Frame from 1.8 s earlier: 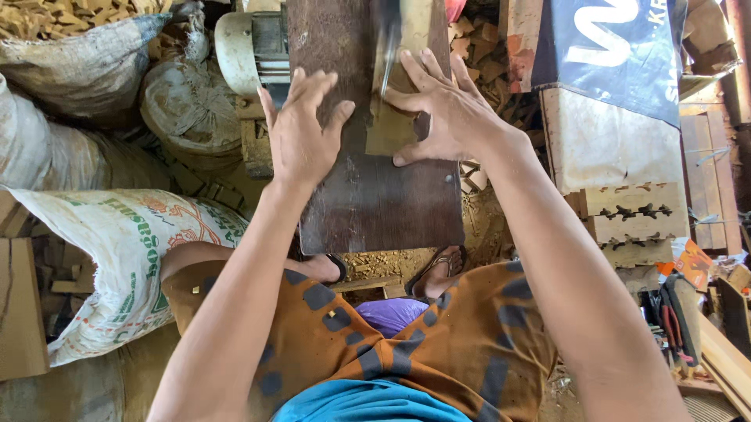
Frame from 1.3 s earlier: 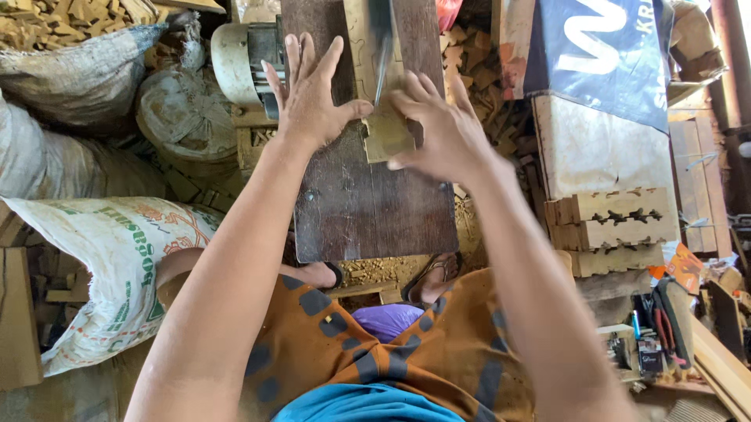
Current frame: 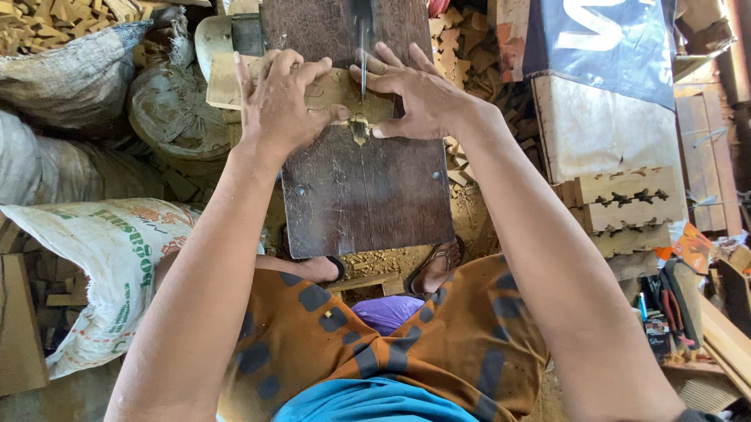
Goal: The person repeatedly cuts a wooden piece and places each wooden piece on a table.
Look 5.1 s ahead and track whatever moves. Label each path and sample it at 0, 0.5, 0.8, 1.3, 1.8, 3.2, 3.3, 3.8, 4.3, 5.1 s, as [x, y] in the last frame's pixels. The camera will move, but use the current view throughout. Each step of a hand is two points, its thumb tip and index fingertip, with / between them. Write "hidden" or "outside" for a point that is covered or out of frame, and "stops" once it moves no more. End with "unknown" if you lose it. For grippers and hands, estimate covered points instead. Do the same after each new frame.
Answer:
wooden board with traced pattern: [323, 91] [275, 97] [276, 173] [298, 153] [301, 143] [355, 181] [359, 181] [383, 177] [407, 164] [408, 129]
left hand: [352, 113]/[328, 66] [305, 126]/[291, 63] [296, 199]/[299, 140] [292, 182]/[246, 123] [290, 172]/[251, 114] [332, 278]/[319, 238] [343, 273]/[330, 244] [400, 267]/[385, 253] [335, 98]/[329, 90] [344, 96]/[339, 107]
right hand: [378, 132]/[350, 71] [384, 108]/[390, 48] [375, 196]/[393, 148] [361, 177]/[379, 124] [367, 165]/[381, 118] [372, 147]/[362, 89] [352, 155]/[359, 87] [351, 180]/[354, 85] [374, 179]/[351, 62] [408, 162]/[418, 119]

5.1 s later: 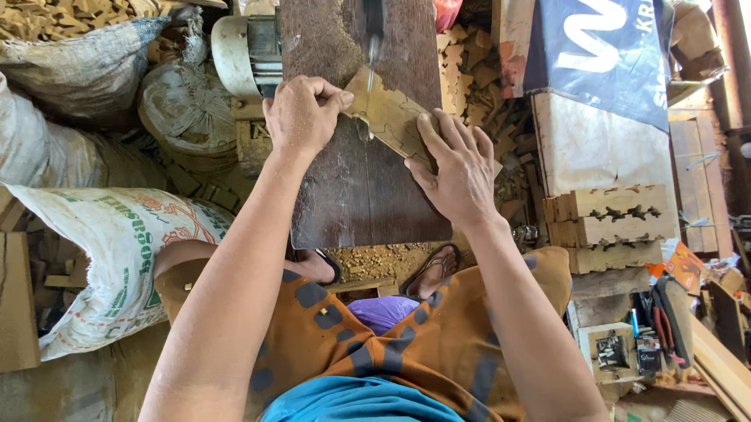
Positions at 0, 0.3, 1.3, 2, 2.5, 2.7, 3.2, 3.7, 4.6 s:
wooden board with traced pattern: [411, 129] [413, 119] [374, 174] [373, 144] [374, 141] [373, 139] [375, 136] [374, 133] [383, 121]
left hand: [351, 95]/[346, 106] [346, 101]/[340, 112] [350, 196]/[314, 147] [360, 174]/[326, 117] [361, 168]/[324, 115] [362, 167]/[325, 114] [362, 164]/[326, 113] [358, 164]/[324, 107] [372, 199]/[363, 173]
right hand: [410, 160]/[421, 120] [419, 147]/[417, 101] [396, 202]/[406, 151] [390, 171]/[411, 118] [390, 164]/[410, 116] [390, 163]/[411, 114] [391, 161]/[410, 110] [393, 159]/[409, 108] [375, 73]/[354, 49]

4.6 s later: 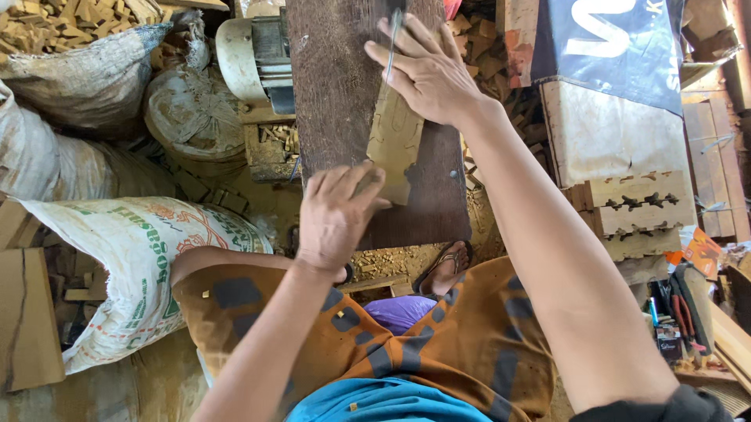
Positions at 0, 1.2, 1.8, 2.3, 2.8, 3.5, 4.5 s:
wooden board with traced pattern: [399, 120] [398, 106] [401, 104] [398, 110] [399, 98] [387, 85] [374, 85]
left hand: [391, 200]/[381, 174] [407, 182]/[396, 165] [384, 180]/[379, 164] [366, 175]/[366, 157] [381, 175]/[376, 154] [404, 166]/[392, 152] [324, 104]/[361, 71]
right hand: [389, 70]/[366, 46] [371, 60]/[348, 37] [393, 56]/[375, 36] [403, 56]/[404, 44] [389, 49]/[374, 17] [414, 84]/[402, 78] [391, 164]/[401, 122]

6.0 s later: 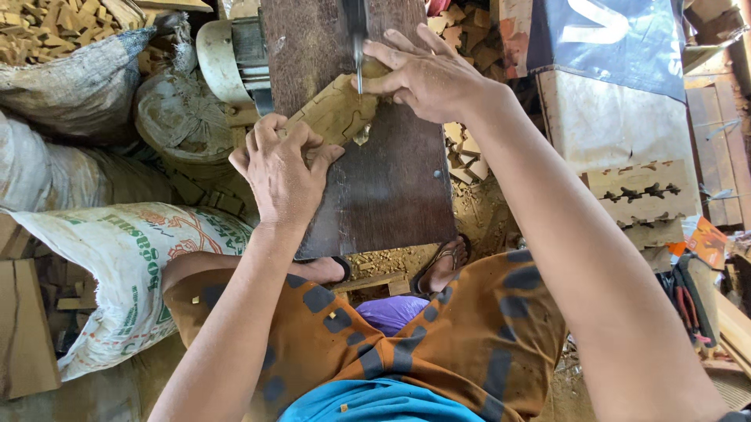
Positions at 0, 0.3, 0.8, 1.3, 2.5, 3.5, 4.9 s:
wooden board with traced pattern: [334, 111] [336, 106] [334, 92] [354, 84] [444, 142] [375, 182] [357, 157]
left hand: [340, 149]/[316, 146] [334, 146]/[315, 144] [321, 108]/[316, 105] [349, 98]/[331, 81] [272, 153]/[268, 142] [342, 273]/[301, 207] [344, 224]/[310, 180]
right hand: [402, 95]/[357, 86] [398, 96]/[360, 85] [403, 140]/[386, 92] [393, 150]/[395, 104] [476, 210]/[505, 168] [427, 141]/[410, 125] [393, 122]/[387, 100]

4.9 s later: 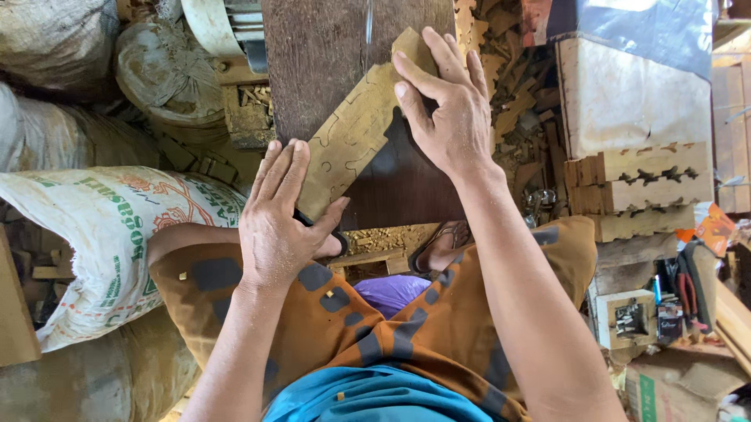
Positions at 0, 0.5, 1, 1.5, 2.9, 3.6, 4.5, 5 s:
wooden board with traced pattern: [358, 123] [358, 121] [360, 118] [346, 102] [335, 101] [359, 119] [398, 102] [399, 93]
left hand: [341, 198]/[304, 147] [344, 196]/[304, 143] [341, 197]/[307, 137] [295, 126]/[272, 71] [266, 122]/[264, 79] [319, 217]/[317, 194] [446, 205]/[427, 185] [468, 180]/[449, 162]
right hand: [401, 84]/[394, 58] [402, 78]/[393, 52] [403, 78]/[394, 51] [417, 137]/[405, 91] [396, 99]/[398, 71] [391, 63]/[376, 39] [370, 50]/[337, 32] [361, 49]/[331, 36]

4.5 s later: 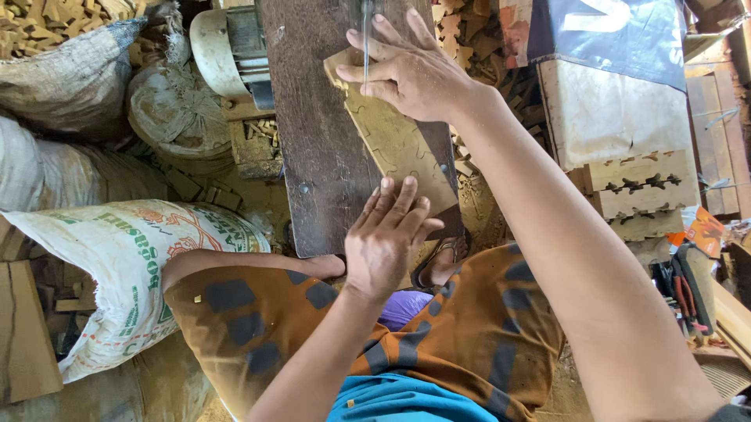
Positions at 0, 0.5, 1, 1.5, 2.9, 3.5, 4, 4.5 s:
wooden board with traced pattern: [393, 131] [394, 123] [396, 117] [393, 118] [388, 116] [392, 109] [382, 89] [378, 79]
left hand: [441, 221]/[424, 203] [460, 198]/[442, 182] [461, 189]/[446, 175] [441, 200]/[428, 187] [368, 79]/[326, 14] [357, 98]/[341, 15] [349, 109]/[319, 73] [346, 105]/[314, 79]
right hand: [366, 87]/[336, 72] [359, 86]/[331, 76] [356, 81]/[328, 71] [360, 74]/[336, 59] [381, 117]/[393, 81] [412, 168]/[417, 116] [434, 114]/[410, 76] [432, 94]/[403, 67]

